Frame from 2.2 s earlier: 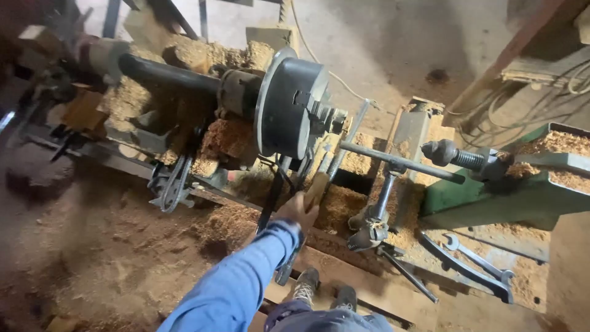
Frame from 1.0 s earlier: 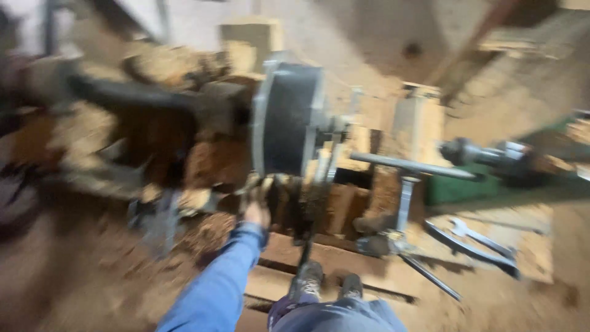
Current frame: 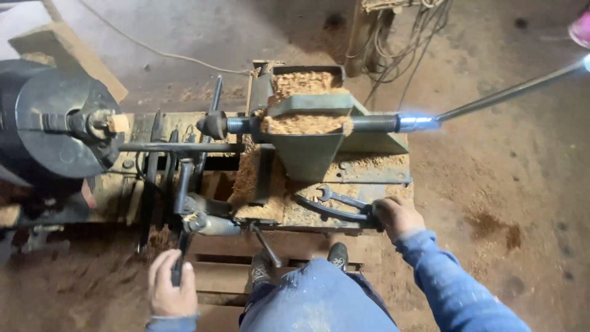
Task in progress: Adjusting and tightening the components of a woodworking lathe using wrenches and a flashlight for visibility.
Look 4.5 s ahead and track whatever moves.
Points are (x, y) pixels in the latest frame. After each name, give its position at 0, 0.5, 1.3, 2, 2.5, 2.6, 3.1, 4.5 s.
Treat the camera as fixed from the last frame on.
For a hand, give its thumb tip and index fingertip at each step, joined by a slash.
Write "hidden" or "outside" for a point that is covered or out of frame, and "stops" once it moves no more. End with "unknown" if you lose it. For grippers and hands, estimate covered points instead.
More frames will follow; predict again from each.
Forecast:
silver open-end wrench: (345, 199) (353, 198) (400, 204) (371, 207) (340, 194) (339, 201) (344, 209) (321, 200)
long chrome socket wrench: (502, 95) (502, 95) (502, 95) (502, 95) (502, 95) (502, 95) (502, 95) (500, 77)
left hand: (183, 265)/(176, 254) (235, 303)/(234, 291) (308, 293)/(309, 284) (380, 219)/(374, 222) (347, 208)/(337, 198) (344, 216)/(339, 211) (337, 219)/(336, 211) (354, 254)/(352, 240)
right hand: (376, 213)/(375, 206) (379, 207)/(377, 194) (420, 222)/(425, 222) (432, 195)/(424, 180) (382, 226)/(376, 206) (373, 225)/(367, 203) (423, 179)/(419, 166) (445, 117)/(440, 113)

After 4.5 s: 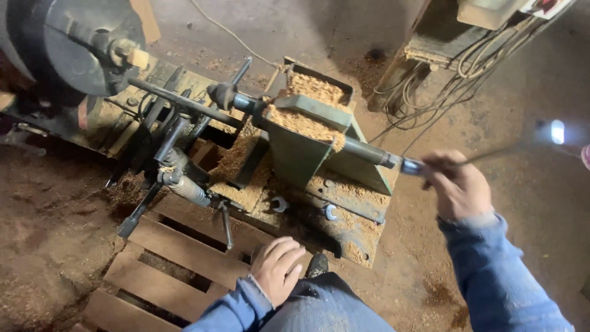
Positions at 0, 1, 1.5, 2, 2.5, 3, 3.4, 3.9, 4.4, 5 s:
long chrome socket wrench: (484, 155) (325, 204) (322, 196) (317, 197) (313, 196) (312, 192) (314, 200) (315, 201) (313, 201) (310, 202)
left hand: (298, 265)/(302, 252) (316, 218)/(319, 217) (315, 210)/(315, 207) (313, 207)/(310, 201) (303, 208)/(300, 204) (300, 212)/(299, 208) (301, 218)/(294, 221) (296, 221)/(290, 229) stops
right hand: (425, 171)/(423, 166) (333, 198)/(345, 179) (333, 189)/(342, 182) (330, 189)/(336, 191) (332, 188)/(337, 190) (338, 205)/(335, 181) (327, 220)/(327, 202) (336, 253)/(329, 239) (349, 260)/(344, 248) (362, 297)/(359, 284)

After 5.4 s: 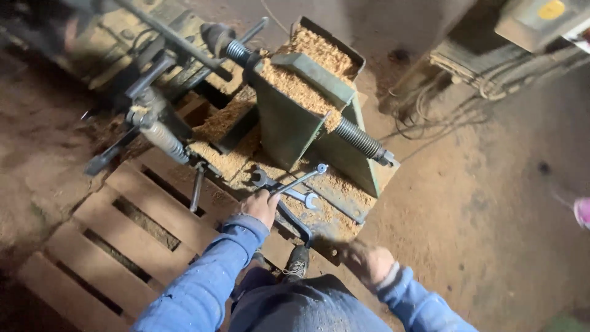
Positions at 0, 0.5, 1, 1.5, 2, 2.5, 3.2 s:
long chrome socket wrench: (297, 182) (284, 189) (281, 191) (281, 193) (294, 203) (326, 203) (368, 193)
left hand: (277, 192)/(266, 201) (279, 193)/(265, 201) (279, 194)/(263, 200) (293, 196)/(269, 201) (298, 211)/(281, 217) (333, 229)/(328, 234) (393, 211)/(402, 214)
right hand: (339, 256)/(338, 248) (293, 188)/(292, 174) (284, 186)/(301, 184) (295, 188)/(299, 181) (301, 191)/(300, 182) (369, 267)/(357, 258) (415, 255)/(405, 249)

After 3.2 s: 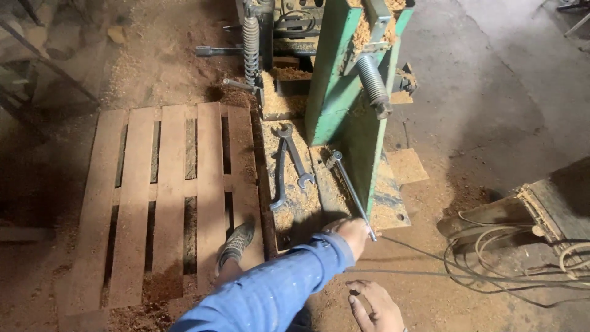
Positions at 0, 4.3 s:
long chrome socket wrench: (353, 194) (339, 166)
left hand: (364, 228)/(370, 241) outside
right hand: (352, 298)/(348, 287) (358, 211)/(378, 210)

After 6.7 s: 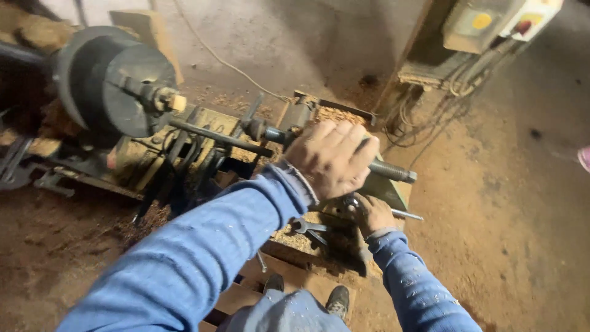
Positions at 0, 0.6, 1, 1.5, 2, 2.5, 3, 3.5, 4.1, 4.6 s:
long chrome socket wrench: (392, 211) (362, 224) (347, 232) (330, 239) (410, 225) (407, 205) (380, 226) (349, 250) (348, 248) (334, 247)
left hand: (366, 158)/(374, 138) (356, 157)/(363, 136) (352, 156)/(359, 134) (351, 151)/(361, 130) (352, 152)/(363, 127) (352, 149)/(361, 127) (350, 149)/(358, 129) (354, 153)/(366, 131) (357, 159)/(366, 135) (356, 163)/(364, 139)
right hand: (350, 212)/(354, 196) (352, 202)/(350, 194) (347, 193)/(345, 185) (362, 216)/(362, 208) (366, 220)/(366, 212) (364, 219)/(366, 211) (358, 214)/(361, 204) (354, 214)/(359, 205) (345, 223)/(350, 220) (340, 219)/(345, 216)

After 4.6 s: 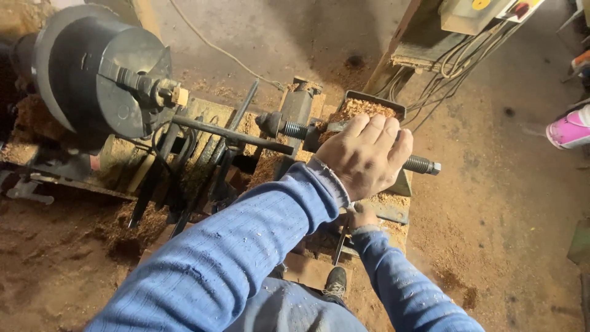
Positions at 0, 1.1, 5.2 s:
long chrome socket wrench: (342, 235) (339, 223) (339, 223)
left hand: (397, 160)/(408, 136) (400, 160)/(409, 137) (434, 113)/(424, 100)
right hand: (346, 207)/(351, 204) (336, 242)/(339, 234) (402, 204)/(397, 208)

